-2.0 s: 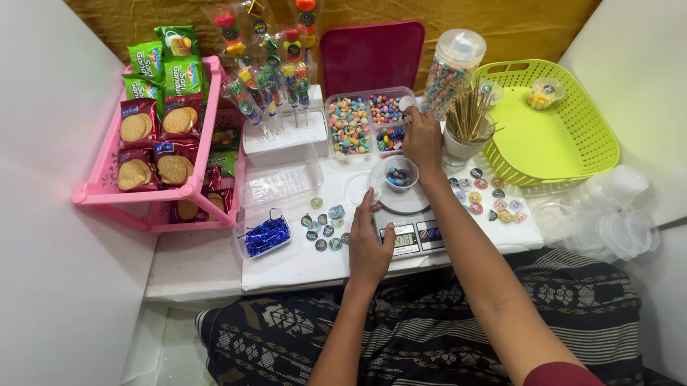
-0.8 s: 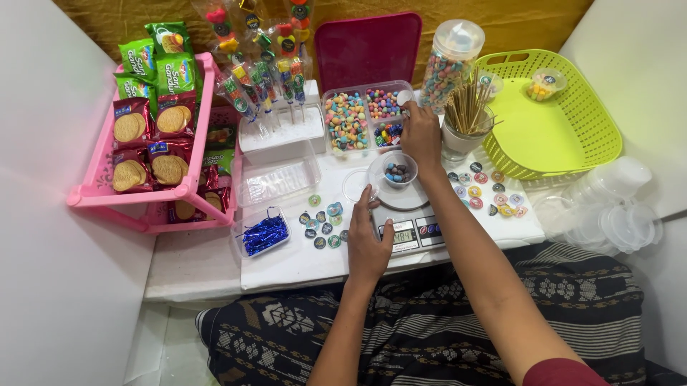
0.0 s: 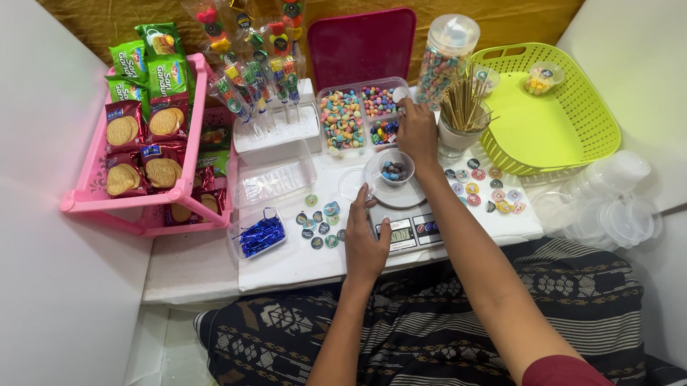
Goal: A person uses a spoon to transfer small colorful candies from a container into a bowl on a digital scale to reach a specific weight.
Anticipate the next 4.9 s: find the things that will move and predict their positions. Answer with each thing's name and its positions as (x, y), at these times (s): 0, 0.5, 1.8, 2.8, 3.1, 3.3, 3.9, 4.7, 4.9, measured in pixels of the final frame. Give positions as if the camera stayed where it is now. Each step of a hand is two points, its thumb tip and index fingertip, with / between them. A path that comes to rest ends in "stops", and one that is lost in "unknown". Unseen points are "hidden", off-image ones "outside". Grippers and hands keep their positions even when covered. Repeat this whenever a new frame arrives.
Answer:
small metal spoon: (403, 99) (402, 99) (402, 97) (395, 103) (397, 100) (394, 98) (420, 146) (423, 174) (423, 173)
right hand: (401, 115)/(399, 108) (401, 115)/(399, 107) (401, 116)/(398, 107) (399, 113)/(394, 106) (400, 117)/(392, 110) (402, 116)/(392, 109) (444, 145)/(421, 140) (445, 178)/(426, 179) (446, 177)/(427, 179)

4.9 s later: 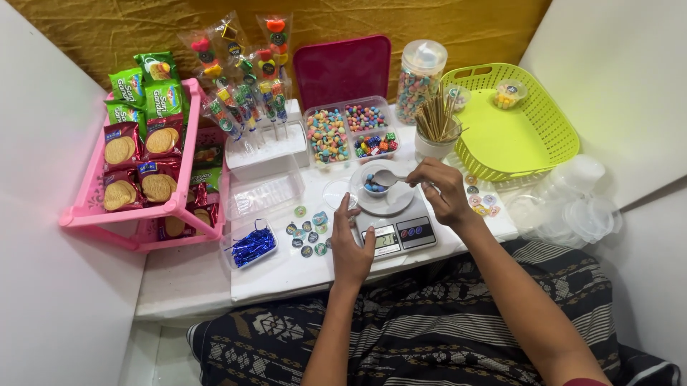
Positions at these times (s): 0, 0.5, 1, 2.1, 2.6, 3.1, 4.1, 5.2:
small metal spoon: (401, 179) (397, 133) (377, 110) (382, 118) (384, 117) (384, 121) (403, 153) (383, 112)
right hand: (423, 181)/(406, 184) (414, 145)/(400, 139) (376, 106)/(379, 108) (386, 115)/(380, 117) (392, 120)/(382, 120) (403, 123)/(389, 118) (420, 164)/(405, 157) (388, 114)/(384, 111)

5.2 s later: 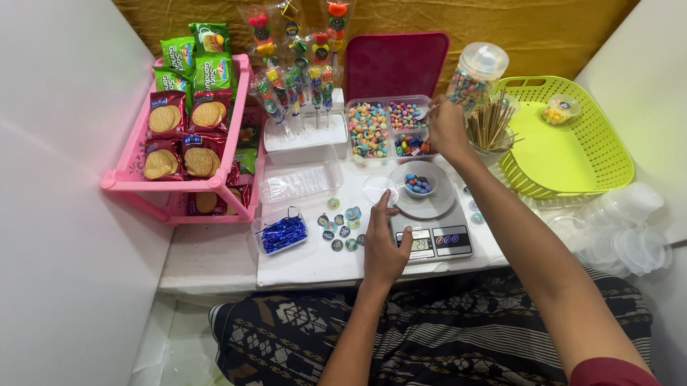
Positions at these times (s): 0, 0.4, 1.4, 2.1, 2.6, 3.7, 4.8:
small metal spoon: (428, 110) (427, 113) (429, 110) (432, 110) (431, 110) (427, 110) (444, 181)
right hand: (434, 112)/(429, 110) (436, 107)/(428, 110) (437, 106)/(428, 108) (443, 108)/(433, 105) (444, 113)/(434, 104) (449, 115)/(440, 105) (467, 186)/(449, 183)

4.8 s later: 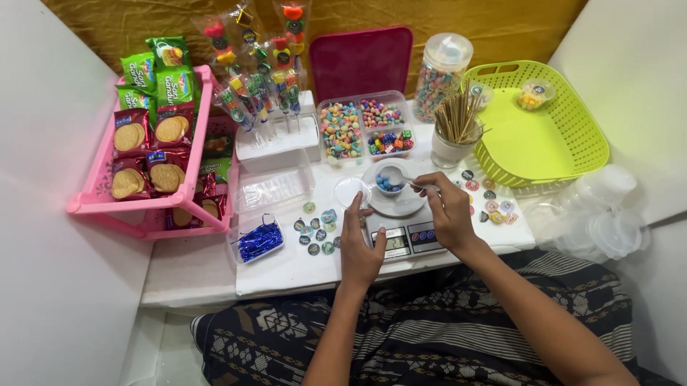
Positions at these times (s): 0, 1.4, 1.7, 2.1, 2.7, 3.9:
small metal spoon: (408, 181) (392, 98) (394, 101) (397, 98) (391, 93) (385, 97)
right hand: (430, 184)/(413, 182) (402, 89)/(391, 93) (402, 92)/(391, 93) (408, 90)/(394, 92) (406, 77)/(394, 84) (405, 81)/(393, 88)

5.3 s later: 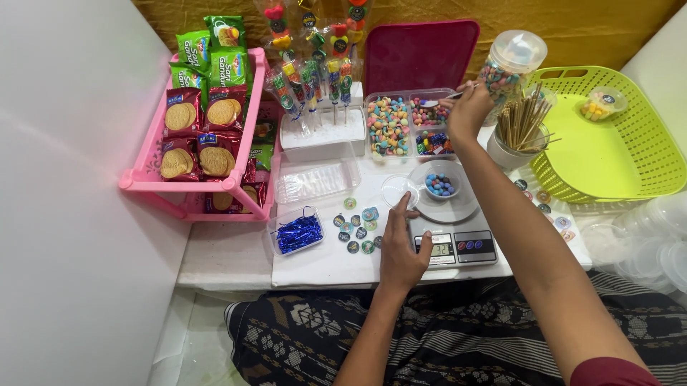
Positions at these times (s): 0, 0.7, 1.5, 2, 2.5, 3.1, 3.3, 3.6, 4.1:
right hand: (472, 81)/(457, 91) (467, 75)/(456, 86) (468, 75)/(460, 82) (456, 73)/(450, 83) (444, 79)/(435, 85) (452, 83)/(448, 88) (457, 78)/(455, 82) (454, 80)/(453, 86) (460, 76)/(459, 84)

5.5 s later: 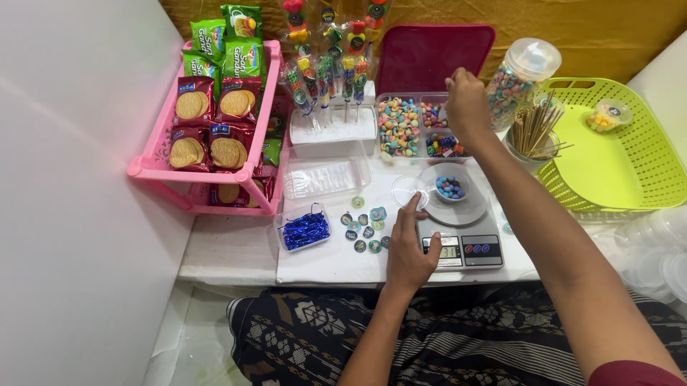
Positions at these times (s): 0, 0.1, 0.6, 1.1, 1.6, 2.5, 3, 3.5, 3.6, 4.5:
small metal spoon: (445, 110) (444, 111) (456, 105) (449, 104) (455, 95) (495, 177) (496, 178) (498, 141) (490, 121) (463, 92)
right hand: (451, 79)/(452, 87) (453, 81)/(453, 88) (473, 85)/(465, 98) (476, 91)/(464, 97) (495, 90)/(482, 90) (509, 174)/(493, 181) (524, 176)/(500, 180) (521, 136)/(502, 138) (504, 114)/(491, 117) (464, 86)/(466, 88)

